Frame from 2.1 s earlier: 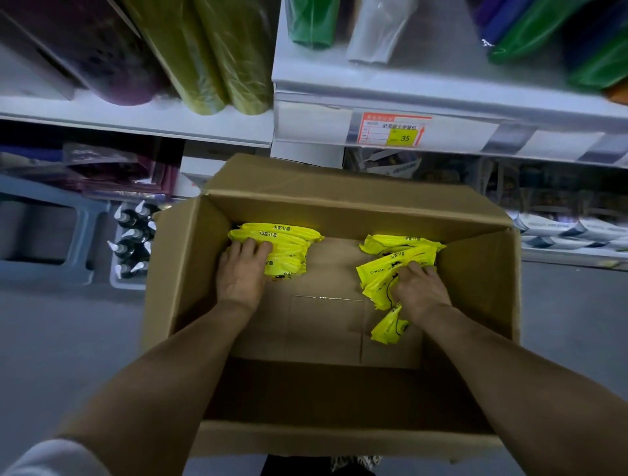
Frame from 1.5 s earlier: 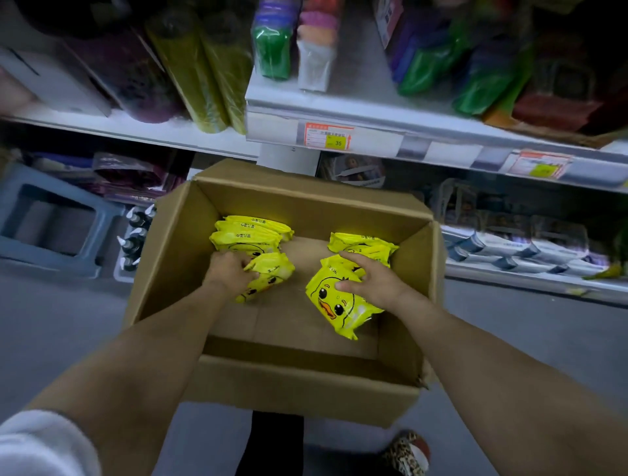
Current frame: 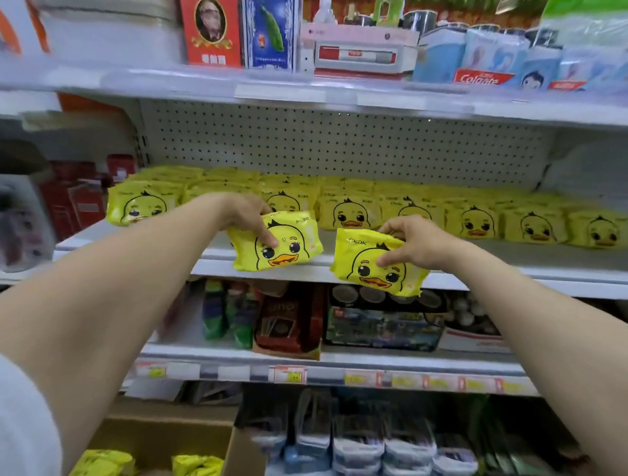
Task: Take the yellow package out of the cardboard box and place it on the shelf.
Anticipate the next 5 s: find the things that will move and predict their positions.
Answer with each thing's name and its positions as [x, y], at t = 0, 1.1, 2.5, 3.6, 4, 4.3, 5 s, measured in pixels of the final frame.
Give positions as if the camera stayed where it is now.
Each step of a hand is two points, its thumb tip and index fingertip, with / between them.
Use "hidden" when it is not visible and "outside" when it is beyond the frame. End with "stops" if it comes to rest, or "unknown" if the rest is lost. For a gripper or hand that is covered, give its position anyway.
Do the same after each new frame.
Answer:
yellow duck wipes pack: [276, 241] [284, 213] stops
yellow duck wipes pack: [379, 263] [354, 217] stops
yellow duck wipes pack: hidden hidden outside outside outside outside [80, 467]
left hand: [279, 249]/[274, 231] [280, 220]/[283, 191] [100, 421]/[99, 364] outside/[81, 465] outside/[82, 463] outside [92, 467]/[93, 468]
right hand: [374, 267]/[375, 239] [351, 216]/[346, 193] [185, 410]/[178, 357] outside outside outside [157, 458]/[150, 468]

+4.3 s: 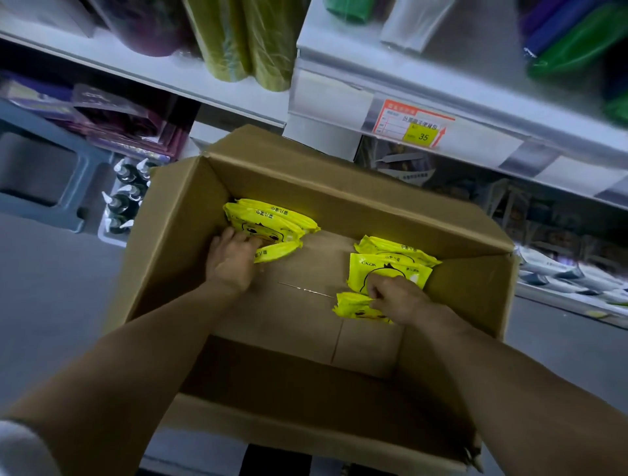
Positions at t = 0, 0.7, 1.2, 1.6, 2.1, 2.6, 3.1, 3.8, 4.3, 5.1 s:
yellow duck wipes pack: [269, 252] [329, 279] hidden hidden hidden hidden hidden hidden hidden hidden
yellow duck wipes pack: [363, 307] [425, 305] outside hidden hidden hidden hidden hidden hidden hidden
left hand: [261, 265]/[261, 241] [360, 303]/[331, 278] unknown
right hand: [371, 305]/[377, 299] [446, 303]/[429, 308] unknown

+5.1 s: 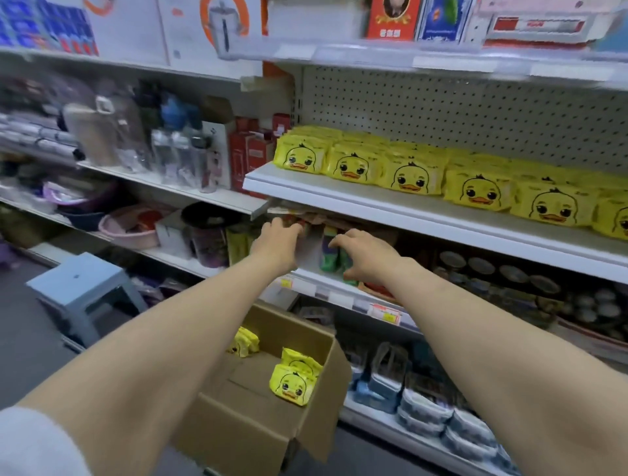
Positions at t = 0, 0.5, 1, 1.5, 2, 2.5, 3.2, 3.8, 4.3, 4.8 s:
yellow duck wipes pack: [238, 345] [238, 345] [234, 343] [237, 352] [235, 359] [229, 378] [296, 331] [443, 298] [565, 273] outside
yellow duck wipes pack: [292, 385] [292, 385] [284, 375] [291, 392] [284, 408] [276, 397] [345, 341] [565, 358] outside outside
left hand: [292, 263]/[298, 235] [228, 307]/[235, 287] [227, 340]/[231, 326] [227, 347]/[233, 331] [228, 350]/[230, 337] [231, 349]/[231, 345] [292, 334]/[294, 332] [464, 324]/[461, 307] outside/[582, 259] outside
right hand: [343, 276]/[331, 245] [271, 322]/[275, 302] [271, 368]/[282, 355] [279, 392]/[295, 371] [276, 403]/[293, 387] [264, 388]/[286, 382] [334, 342]/[359, 336] [543, 361]/[571, 345] outside outside

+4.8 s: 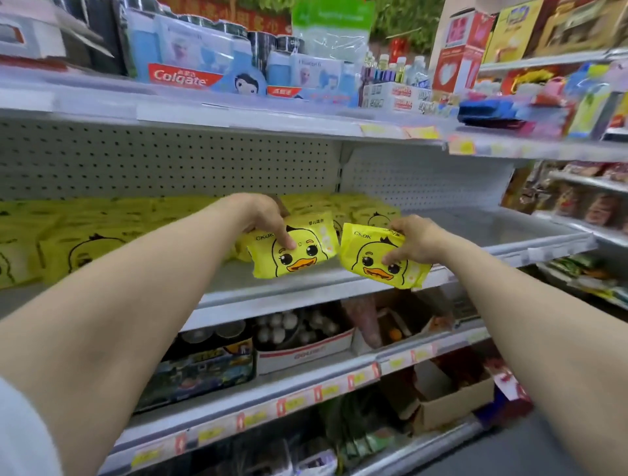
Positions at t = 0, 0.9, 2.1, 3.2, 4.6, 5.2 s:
yellow duck wipes pack: [292, 245] [337, 234] [356, 229] hidden hidden hidden
yellow duck wipes pack: [384, 257] [392, 233] [384, 231] stops
left hand: [299, 250]/[284, 228] [335, 237]/[326, 214] [303, 243]/[281, 215] unknown
right hand: [381, 263]/[383, 242] [392, 234]/[384, 216] [345, 236]/[332, 210] outside outside outside

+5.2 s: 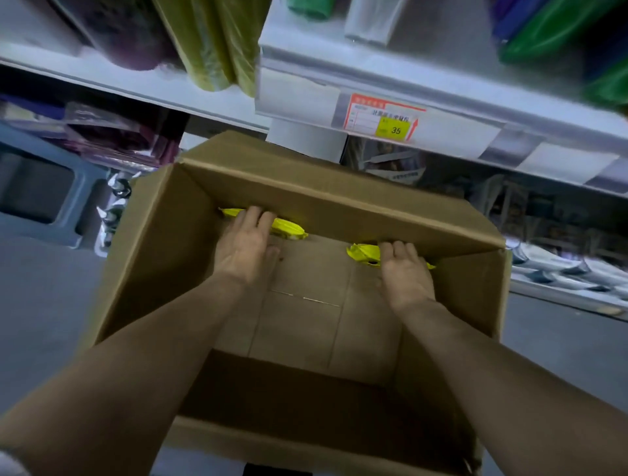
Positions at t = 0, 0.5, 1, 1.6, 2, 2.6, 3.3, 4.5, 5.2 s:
yellow duck wipes pack: [267, 224] [278, 268] [327, 286] hidden hidden hidden hidden hidden hidden
yellow duck wipes pack: [387, 256] [364, 301] [494, 346] hidden hidden hidden hidden hidden hidden
left hand: [274, 249]/[270, 218] [274, 257]/[267, 250] [360, 305]/[352, 273] unknown
right hand: [385, 273]/[385, 249] [370, 295]/[375, 282] [483, 358]/[496, 249] unknown

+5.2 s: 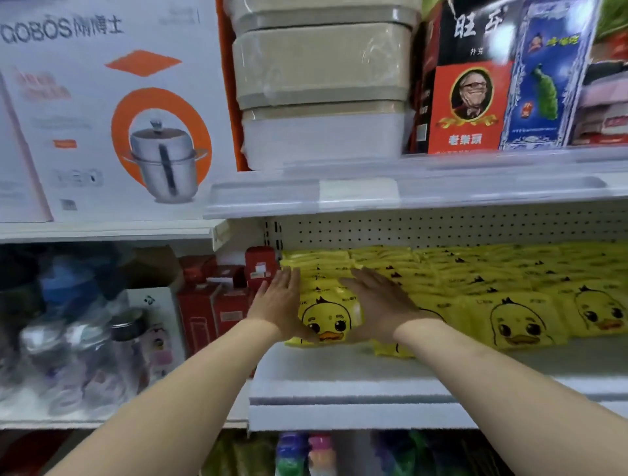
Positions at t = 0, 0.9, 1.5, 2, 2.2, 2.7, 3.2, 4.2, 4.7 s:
yellow duck wipes pack: [326, 319] [325, 317] [324, 307] [328, 305] [330, 304] [327, 303] [322, 306] stops
left hand: [319, 334]/[296, 263] [314, 334]/[311, 257] [314, 322]/[310, 253] [318, 317]/[313, 252] [315, 317]/[310, 253] [315, 318]/[312, 255] [308, 286]/[286, 247] [301, 250]/[290, 243] [299, 239]/[289, 246]
right hand: [345, 335]/[340, 273] [330, 333]/[323, 258] [329, 321]/[324, 251] [338, 322]/[323, 250] [334, 317]/[318, 247] [338, 316]/[321, 252] [332, 266]/[341, 245] [330, 255]/[336, 243] [326, 252]/[333, 242]

